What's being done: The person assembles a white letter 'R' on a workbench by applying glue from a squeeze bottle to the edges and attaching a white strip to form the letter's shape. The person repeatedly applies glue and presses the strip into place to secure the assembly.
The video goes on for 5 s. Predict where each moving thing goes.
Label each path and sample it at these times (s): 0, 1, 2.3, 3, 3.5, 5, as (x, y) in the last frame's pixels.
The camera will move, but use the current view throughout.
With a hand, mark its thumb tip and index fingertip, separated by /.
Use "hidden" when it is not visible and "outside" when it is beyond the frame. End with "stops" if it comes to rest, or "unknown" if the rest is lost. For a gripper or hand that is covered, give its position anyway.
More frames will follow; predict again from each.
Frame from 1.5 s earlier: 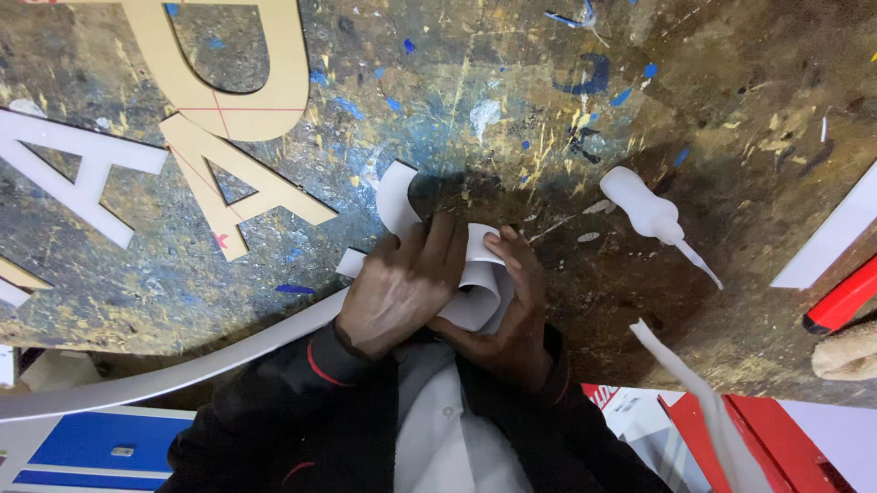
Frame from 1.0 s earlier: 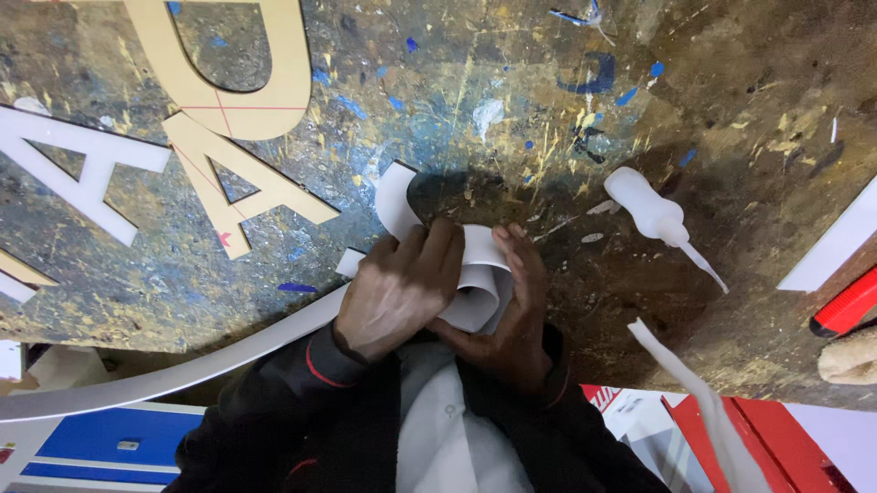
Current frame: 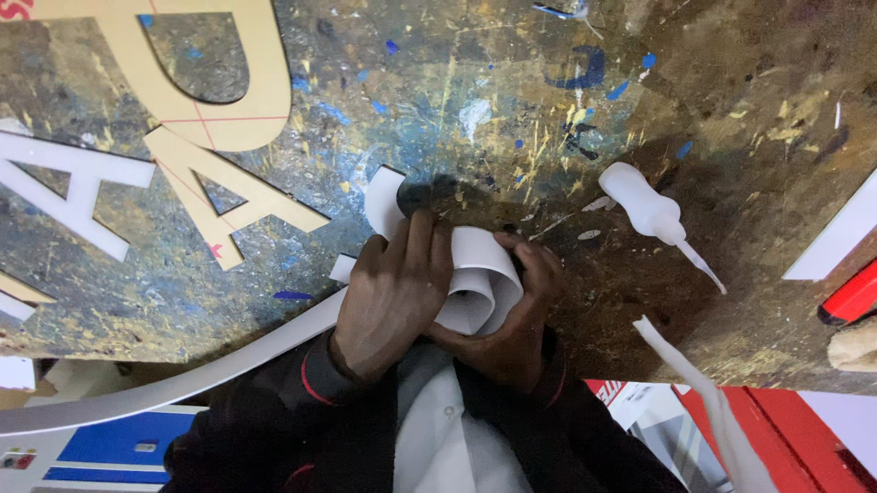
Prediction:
white letter R: (459, 278) (451, 285) (432, 264) (436, 264) (437, 263) (443, 283)
long white edging strip: (281, 338) (258, 372) (252, 332) (258, 321) (266, 310) (234, 345)
left hand: (435, 249)/(438, 229) (432, 239)/(434, 236) (394, 250)/(387, 235) (399, 244)/(399, 250) (416, 249)/(414, 244) (440, 261)/(429, 240)
right hand: (420, 313)/(517, 252) (401, 340)/(466, 249) (403, 325)/(483, 252) (407, 317)/(489, 245) (409, 313)/(488, 246) (400, 316)/(483, 254)

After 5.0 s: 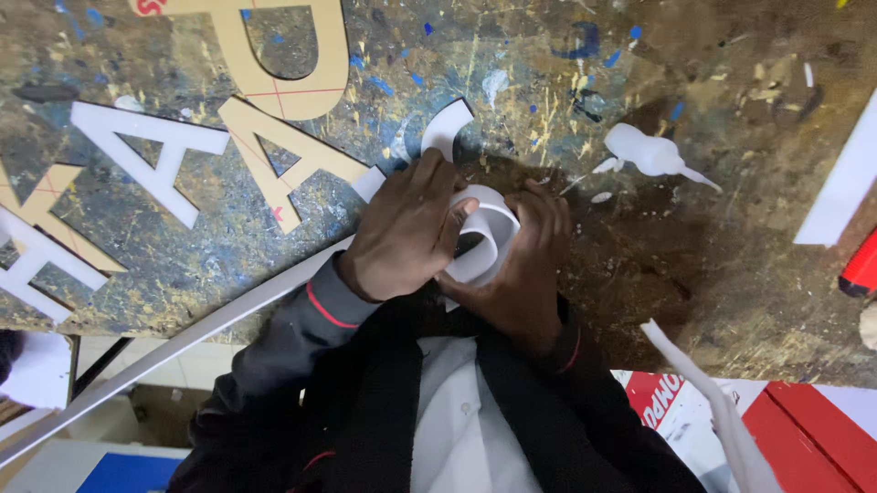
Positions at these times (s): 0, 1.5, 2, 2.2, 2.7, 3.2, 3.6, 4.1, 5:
white letter R: (473, 230) (472, 233) (471, 228) (489, 231) (481, 230) (488, 220) (482, 232) (477, 225) (476, 218)
long white edging strip: (288, 281) (273, 301) (272, 298) (275, 300) (279, 302) (275, 296) (274, 297) (270, 284) (266, 283)
glue squeeze bottle with long nozzle: (647, 152) (517, 242) (525, 241) (553, 264) (633, 130) stops
small white spray bottle: hidden hidden hidden hidden hidden hidden (550, 257) (534, 278) (531, 263)
left hand: (470, 207)/(459, 192) (473, 195)/(455, 195) (472, 192)/(455, 193) (474, 190)/(456, 188) (465, 191)/(447, 192) (466, 186)/(453, 177) (466, 190)/(450, 189) (464, 188)/(449, 177) (460, 186)/(447, 172)
right hand: (434, 265)/(508, 200) (496, 251)/(522, 230) (506, 251)/(534, 234) (527, 271)/(563, 258) (635, 170)/(687, 128) outside (582, 243)/(519, 263) (525, 274)/(526, 299) (515, 276)/(524, 256)

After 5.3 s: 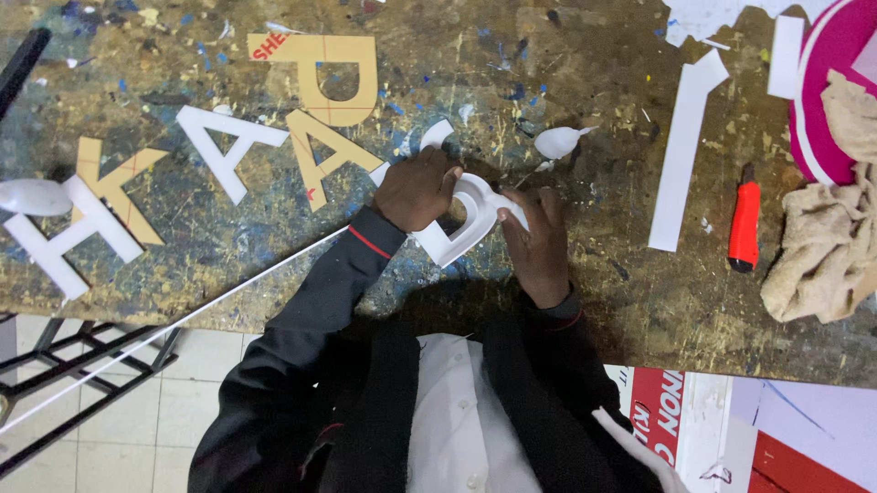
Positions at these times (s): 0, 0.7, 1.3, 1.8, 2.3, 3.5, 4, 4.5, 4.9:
small white spray bottle: (510, 211) (509, 219) (495, 228) (515, 209) (512, 192) (659, 196) stops
left hand: (455, 173)/(443, 172) (457, 169)/(444, 166) (460, 169)/(447, 167) (461, 171)/(449, 168) (460, 171)/(445, 172) (461, 176)/(461, 155) unknown
right hand: (507, 206)/(506, 191) (487, 211)/(524, 212) (474, 221)/(512, 212) (488, 201)/(525, 193) (484, 184)/(517, 176) (471, 343)/(465, 326) (596, 276)/(562, 293) (518, 301)/(497, 287) (476, 243)/(488, 175)

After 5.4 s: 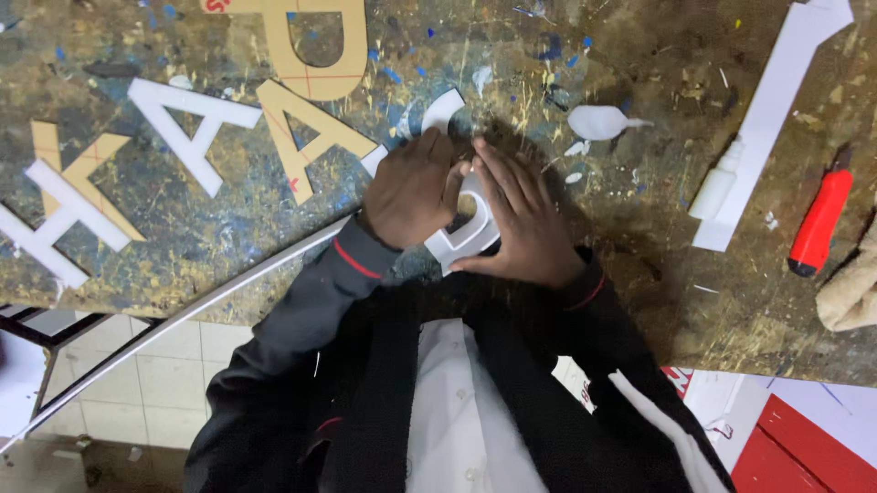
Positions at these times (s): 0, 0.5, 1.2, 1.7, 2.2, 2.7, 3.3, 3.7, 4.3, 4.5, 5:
white letter R: (467, 203) (458, 190) (456, 186) (457, 186) (457, 189) (458, 189) (456, 186) (453, 183) (461, 205) stops
long white edging strip: (295, 252) (309, 216) (313, 241) (315, 236) (314, 253) (316, 249) (319, 243) (305, 267) (275, 358) (267, 373) (272, 364)
left hand: (471, 159)/(452, 163) (464, 171)/(436, 162) (446, 179)/(437, 165) (444, 178)/(439, 160) (444, 181)/(441, 159) (450, 184)/(444, 160) (446, 179)/(441, 160) (437, 175)/(435, 158) (439, 192)/(441, 164) stops
right hand: (445, 276)/(470, 162) (443, 277)/(475, 167) (442, 274)/(479, 159) (446, 272)/(480, 160) (440, 270)/(477, 160) (434, 265)/(472, 161) (436, 265)/(474, 163) (435, 265)/(482, 157) (489, 357)/(480, 335) (417, 370)/(415, 361) (438, 357)/(423, 346)

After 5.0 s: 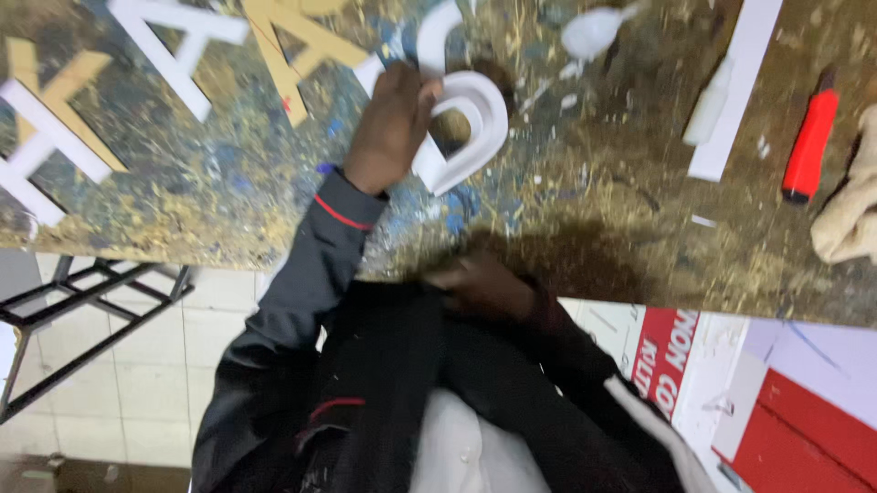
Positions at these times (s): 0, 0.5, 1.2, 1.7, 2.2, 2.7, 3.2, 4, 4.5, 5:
white letter R: (459, 116) (462, 109) (456, 101) (451, 104) (447, 85) (450, 95) (456, 112) (456, 115) (455, 106) (456, 105)
long white edging strip: (260, 288) (277, 258) (291, 198) (288, 189) (293, 152) (292, 167) (283, 223) (277, 235) (282, 220) (284, 216)
glue squeeze bottle with long nozzle: (592, 32) (592, 32) (560, 135) (511, 127) (510, 140) (524, 142) (562, 65) (543, 127) (509, 115) (506, 115)
left hand: (435, 93)/(438, 75) (437, 84)/(441, 88) (436, 83)/(438, 79) (441, 84)/(433, 79) (438, 70)/(434, 70) (438, 77)/(434, 79) (437, 92)/(432, 87) (435, 91)/(433, 98) (437, 85)/(436, 90) (436, 85)/(436, 87)
right hand: (437, 298)/(420, 287) (481, 239)/(457, 245) (536, 141)/(563, 117) (485, 125)/(505, 93) (485, 143)/(503, 119) (491, 123)/(517, 103) (545, 77)/(600, 52) (526, 134)/(551, 105) (496, 115)/(511, 100) (494, 116)/(508, 100)

